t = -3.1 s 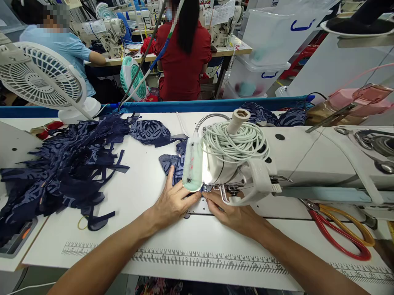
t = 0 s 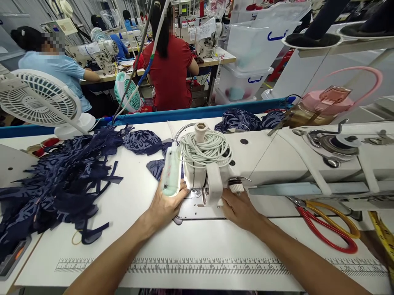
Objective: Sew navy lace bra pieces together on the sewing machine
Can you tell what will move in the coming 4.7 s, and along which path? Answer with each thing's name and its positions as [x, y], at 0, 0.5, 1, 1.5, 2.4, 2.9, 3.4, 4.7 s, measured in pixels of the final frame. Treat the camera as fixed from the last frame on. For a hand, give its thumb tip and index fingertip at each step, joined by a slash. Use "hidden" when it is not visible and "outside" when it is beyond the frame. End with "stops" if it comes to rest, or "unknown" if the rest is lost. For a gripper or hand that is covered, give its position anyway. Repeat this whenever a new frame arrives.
navy lace bra: [158, 169] [155, 173] [171, 204] [195, 263] [195, 275] [172, 246] [162, 285] outside
left hand: [179, 195]/[187, 197] [175, 188]/[180, 189] [170, 223]/[177, 228] [189, 237]/[187, 237] [189, 251]/[185, 248] [161, 227]/[169, 222] [142, 263]/[153, 262] [150, 254]/[158, 256]
right hand: [221, 194]/[214, 197] [220, 195]/[216, 203] [172, 234]/[172, 223] [210, 246]/[196, 228] [197, 253]/[202, 254] [201, 292]/[204, 288] [174, 254]/[161, 251] [175, 259]/[169, 265]

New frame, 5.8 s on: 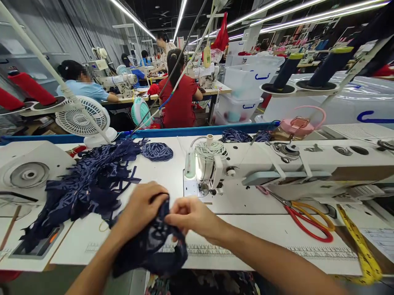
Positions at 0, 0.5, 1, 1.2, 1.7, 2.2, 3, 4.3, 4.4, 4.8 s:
navy lace bra: [154, 238] [184, 228] [174, 217] [175, 218] [181, 216] [179, 213] [184, 195] [179, 195] [178, 194] [175, 191]
left hand: [164, 197]/[168, 200] [194, 195]/[194, 193] [198, 212]/[200, 202] [198, 211]/[201, 201] [198, 203]/[201, 197] [197, 202]/[199, 197] [188, 207]/[197, 208] [190, 207]/[204, 200] [190, 207]/[204, 200] [191, 201]/[203, 196]
right hand: [164, 222]/[172, 225] [203, 212]/[199, 208] unknown

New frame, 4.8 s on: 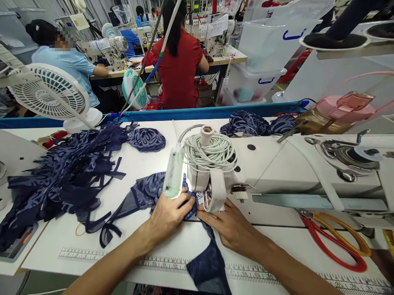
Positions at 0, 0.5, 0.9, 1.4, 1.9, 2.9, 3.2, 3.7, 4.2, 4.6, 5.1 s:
navy lace bra: [161, 193] [161, 191] [159, 189] [184, 202] [184, 200] [188, 199] [188, 198] [189, 197] [186, 195] [182, 186] [180, 190]
left hand: [181, 206]/[196, 201] [189, 202]/[195, 201] [182, 203]/[192, 200] [186, 209]/[195, 208] [187, 212]/[197, 209] [177, 204]/[189, 204] [180, 206]/[192, 206] [186, 207]/[197, 205] [188, 208]/[196, 206] [191, 203]/[197, 200] [187, 209]/[196, 208]
right hand: [222, 220]/[198, 213] [220, 221]/[197, 209] [219, 222]/[195, 212] [218, 226]/[196, 222] [219, 228]/[197, 223] unknown

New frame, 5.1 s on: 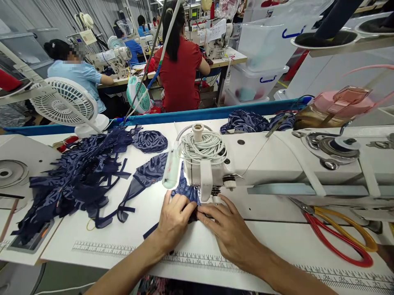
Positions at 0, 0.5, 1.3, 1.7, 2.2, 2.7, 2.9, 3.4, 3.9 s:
navy lace bra: [182, 187] [159, 171] [157, 172] [157, 172] [157, 171] [153, 168] [148, 171] [141, 198] [126, 258]
left hand: [188, 204]/[197, 203] [189, 201]/[196, 197] [189, 198]/[196, 197] [192, 204]/[199, 198] [181, 206]/[196, 200] [177, 195]/[187, 193] [177, 189]/[185, 188] [148, 232]/[156, 221] [116, 202]/[132, 193]
right hand: [217, 223]/[197, 215] [214, 222]/[194, 209] [210, 220]/[193, 206] [217, 206]/[203, 208] [217, 204]/[195, 195] [216, 201]/[213, 210] [213, 199]/[208, 203] [162, 219]/[137, 214] [154, 261]/[159, 270]

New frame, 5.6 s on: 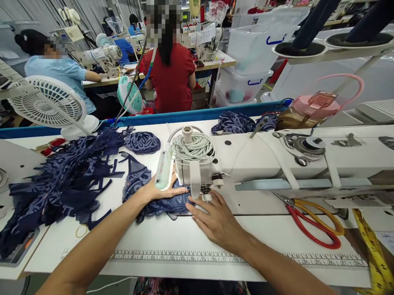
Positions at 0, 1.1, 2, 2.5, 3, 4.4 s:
navy lace bra: [160, 201] [127, 259] [154, 179] [158, 180] [159, 178] [155, 186]
left hand: [185, 189]/[179, 178] [145, 240]/[152, 233] [188, 201]/[186, 182] [181, 207]/[187, 202] [175, 202]/[189, 195] [128, 202]/[137, 196]
right hand: [196, 214]/[186, 205] [94, 202]/[76, 187] [188, 226]/[181, 222] [188, 230]/[182, 218] [195, 203]/[190, 193] [188, 221]/[180, 217]

